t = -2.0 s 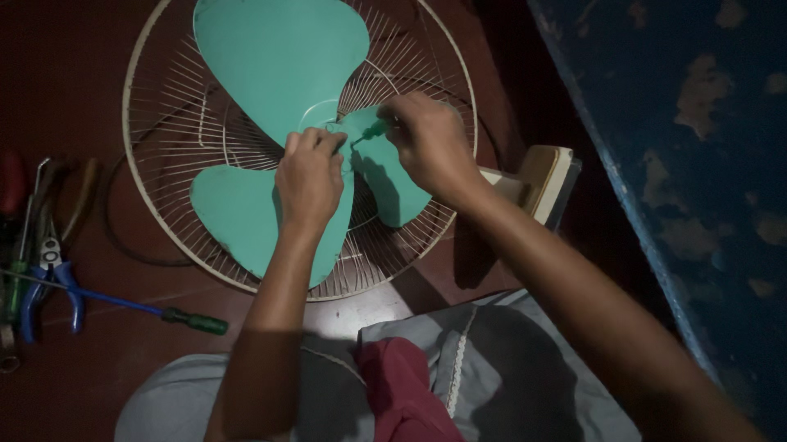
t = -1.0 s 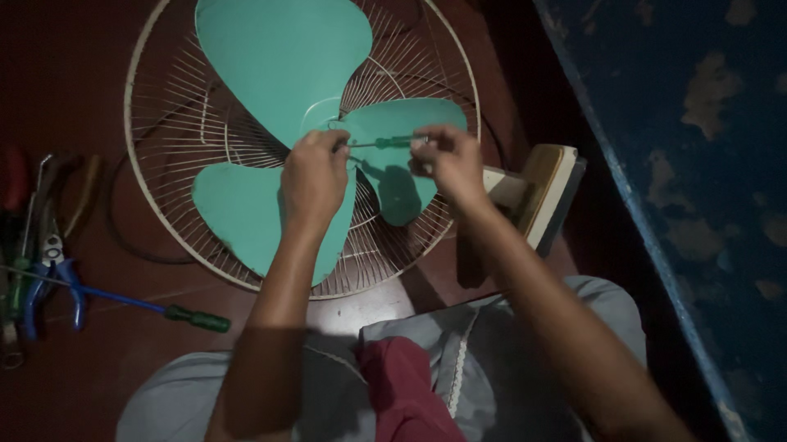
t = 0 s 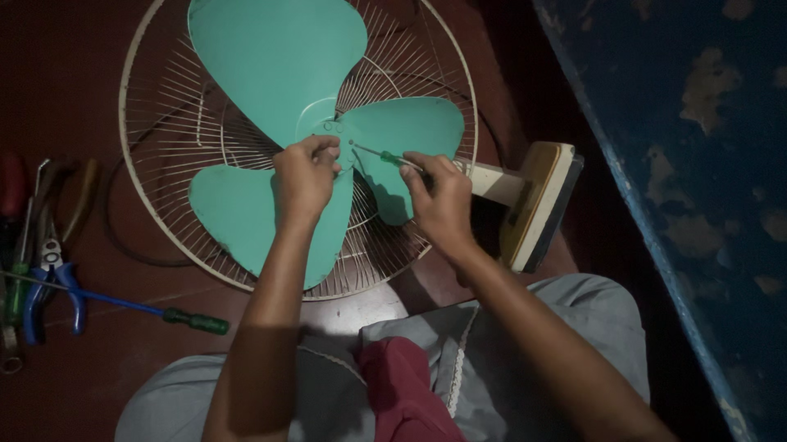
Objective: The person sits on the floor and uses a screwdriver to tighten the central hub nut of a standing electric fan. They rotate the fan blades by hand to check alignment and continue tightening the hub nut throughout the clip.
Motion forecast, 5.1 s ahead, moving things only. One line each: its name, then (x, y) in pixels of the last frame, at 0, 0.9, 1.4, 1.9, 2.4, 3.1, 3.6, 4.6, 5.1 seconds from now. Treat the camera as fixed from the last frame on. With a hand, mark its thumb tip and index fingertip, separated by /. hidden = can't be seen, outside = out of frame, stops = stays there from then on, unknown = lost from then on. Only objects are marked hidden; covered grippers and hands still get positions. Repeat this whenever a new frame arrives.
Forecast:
small green-handled screwdriver: (392, 158) (377, 153) (366, 148) (369, 146) (373, 146) (356, 157) (361, 148) (358, 148) (353, 155)
left hand: (331, 149)/(337, 141) (334, 147)/(336, 139) (356, 152)/(360, 137) (343, 160)/(346, 134) (344, 155)/(347, 131) (347, 168)/(358, 126) (350, 154)/(353, 131) (331, 177)/(342, 144) (341, 166)/(355, 133)
right hand: (404, 168)/(406, 154) (378, 157)/(384, 150) (364, 153)/(373, 153) (372, 147)/(379, 147) (380, 148)/(385, 144) (367, 173)/(365, 142) (368, 176)/(371, 130) (379, 148)/(365, 141) (360, 167)/(358, 155)

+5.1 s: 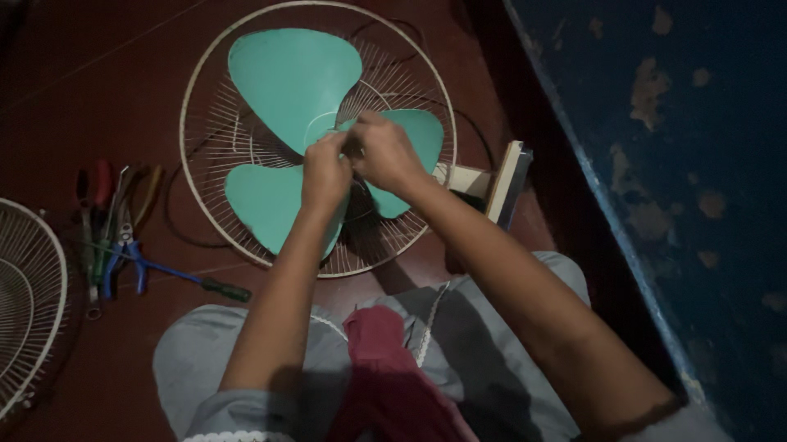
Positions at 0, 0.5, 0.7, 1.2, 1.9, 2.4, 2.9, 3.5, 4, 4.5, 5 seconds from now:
small green-handled screwdriver: (349, 145) (342, 142) (344, 146) (344, 148) (361, 141) (371, 144) (366, 133) (360, 129) (360, 152) (362, 181) (362, 175)
left hand: (341, 154)/(351, 128) (338, 153)/(345, 133) (339, 158)/(345, 135) (342, 154)/(345, 136) (327, 176)/(331, 153) (339, 168)/(339, 145) (328, 169)/(344, 144) (330, 166)/(341, 144) (342, 152)/(353, 159) (356, 163)/(362, 159) (357, 160)/(364, 160)
right hand: (354, 153)/(352, 143) (350, 146)/(352, 138) (349, 153)/(351, 141) (353, 155)/(355, 137) (377, 147)/(364, 142) (386, 139)/(376, 133) (378, 133)/(373, 121) (371, 126)/(362, 116) (371, 162)/(364, 153) (370, 204)/(370, 188) (369, 197)/(370, 187)

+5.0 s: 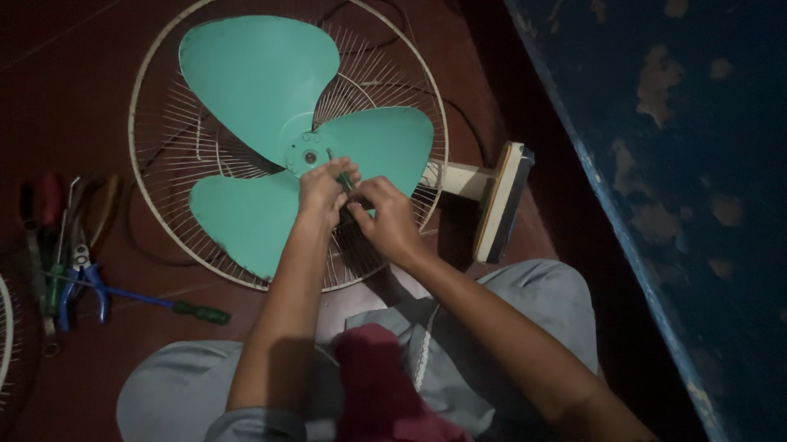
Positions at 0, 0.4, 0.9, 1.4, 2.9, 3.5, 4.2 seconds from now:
small green-handled screwdriver: (344, 180) (344, 179) (345, 176) (340, 171) (334, 150) (330, 155) (325, 151)
left hand: (338, 162)/(347, 161) (337, 161)/(346, 161) (339, 158)/(347, 159) (333, 155)/(341, 156) (327, 159)/(340, 138) (331, 159)/(334, 139) (325, 157)/(325, 138)
right hand: (352, 206)/(353, 195) (353, 203)/(353, 192) (351, 197)/(350, 188) (345, 190)/(345, 179) (341, 161)/(336, 149) (345, 160)/(327, 157) (326, 164)/(335, 144)

